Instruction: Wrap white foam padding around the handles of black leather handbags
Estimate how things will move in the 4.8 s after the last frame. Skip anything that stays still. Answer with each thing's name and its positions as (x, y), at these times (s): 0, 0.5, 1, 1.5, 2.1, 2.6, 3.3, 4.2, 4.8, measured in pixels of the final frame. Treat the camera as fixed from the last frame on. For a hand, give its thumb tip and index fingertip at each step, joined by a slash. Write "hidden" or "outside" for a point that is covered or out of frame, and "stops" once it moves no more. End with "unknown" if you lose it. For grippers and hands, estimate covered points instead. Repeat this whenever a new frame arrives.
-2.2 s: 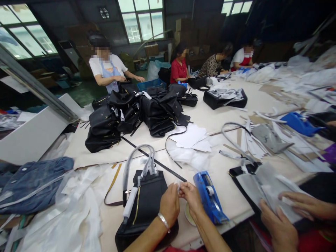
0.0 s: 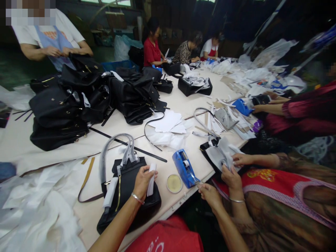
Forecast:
left hand: (156, 171)/(151, 168) (155, 169)/(151, 168) (156, 169)/(152, 167) (153, 166)/(153, 166) (157, 168)/(152, 166) (149, 176)/(153, 180) (150, 177)/(154, 180) (154, 175)/(154, 178) (156, 177)/(156, 183)
right hand: (199, 185)/(200, 191) (201, 185)/(201, 189) (158, 166)/(155, 168) (157, 164)/(156, 165) (151, 165)/(149, 162) (157, 173)/(154, 170) (153, 177)/(152, 174) (157, 191)/(153, 178) (195, 178)/(194, 182)

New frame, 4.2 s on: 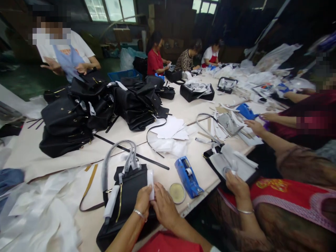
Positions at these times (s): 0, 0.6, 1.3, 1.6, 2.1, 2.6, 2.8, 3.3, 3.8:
black leather handbag: (128, 203) (128, 203) (128, 203) (128, 203) (128, 203) (128, 203) (128, 203) (128, 203) (131, 195)
left hand: (155, 184)/(155, 188) (157, 187)/(157, 193) (158, 189)/(157, 191) (156, 189)/(155, 189) (155, 190)/(158, 188) (156, 189)/(159, 185) (155, 181)/(158, 188) (152, 180)/(156, 183) (146, 177)/(149, 179)
right hand: (158, 202)/(154, 187) (198, 188)/(198, 192) (203, 198)/(203, 203) (201, 201)/(199, 203) (155, 189)/(151, 190) (159, 185)/(158, 175) (158, 184)/(158, 172) (155, 184)/(152, 175) (158, 166)/(152, 159)

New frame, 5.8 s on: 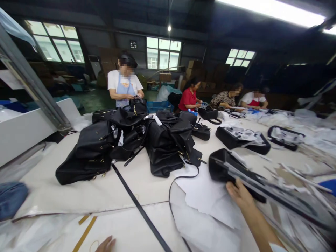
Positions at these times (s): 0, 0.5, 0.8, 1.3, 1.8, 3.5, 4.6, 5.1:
black leather handbag: (237, 175) outside stops
black leather handbag: (181, 133) (180, 134) (181, 128) outside outside outside outside outside
right hand: (225, 175)/(223, 177) (181, 141)/(184, 143) (186, 129)/(188, 129) outside/(103, 242) outside unknown

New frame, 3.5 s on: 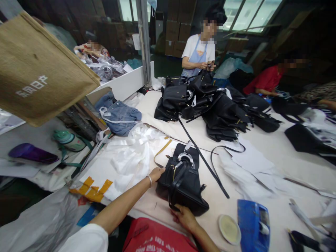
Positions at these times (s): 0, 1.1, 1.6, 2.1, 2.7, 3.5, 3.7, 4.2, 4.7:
translucent strap sleeve: hidden hidden hidden (132, 185) (133, 185) (138, 180) (139, 178) (138, 178) (137, 181)
right hand: (172, 212)/(171, 211) (198, 218)/(195, 219) unknown

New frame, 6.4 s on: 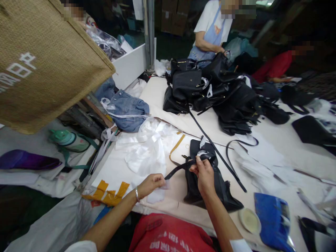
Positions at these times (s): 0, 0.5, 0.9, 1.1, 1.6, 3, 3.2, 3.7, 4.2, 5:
translucent strap sleeve: (161, 189) (163, 185) (160, 180) (161, 180) (162, 179) (173, 174) (177, 174) (180, 159) (172, 158) (172, 158)
translucent strap sleeve: hidden hidden hidden hidden hidden hidden hidden hidden (138, 161) (148, 165)
left hand: (167, 183)/(164, 186) (166, 177)/(164, 182) (162, 172)/(163, 176) (162, 173)/(163, 177) (162, 172)/(162, 177) (172, 171)/(172, 174) (175, 170)/(176, 172) (143, 153)/(144, 149) (136, 159)/(134, 160) (147, 163)/(147, 169)
right hand: (197, 160)/(195, 161) (170, 171)/(170, 175) (183, 167)/(183, 170) (180, 168)/(180, 170) (182, 169)/(181, 172) (185, 169)/(181, 166) (185, 170)/(182, 172) (192, 157)/(195, 159) (177, 167)/(175, 170) (149, 161)/(153, 160)

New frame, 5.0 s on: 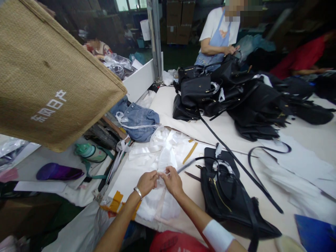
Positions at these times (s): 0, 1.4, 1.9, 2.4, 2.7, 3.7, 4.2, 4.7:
translucent strap sleeve: (160, 177) (198, 228) (212, 237) (205, 228) (202, 219) (190, 203) (187, 201) (193, 205)
left hand: (159, 175)/(159, 181) (198, 229)/(199, 227) (211, 230)/(207, 234) (208, 222)/(203, 225) (206, 215)/(202, 219) (193, 204)/(191, 206) (188, 198)/(186, 203) (192, 201)/(192, 202)
right hand: (161, 173)/(165, 172) (205, 226)/(203, 228) (218, 238)/(217, 245) outside outside (219, 192)/(215, 189) (229, 195)/(226, 191) (219, 198)/(216, 194)

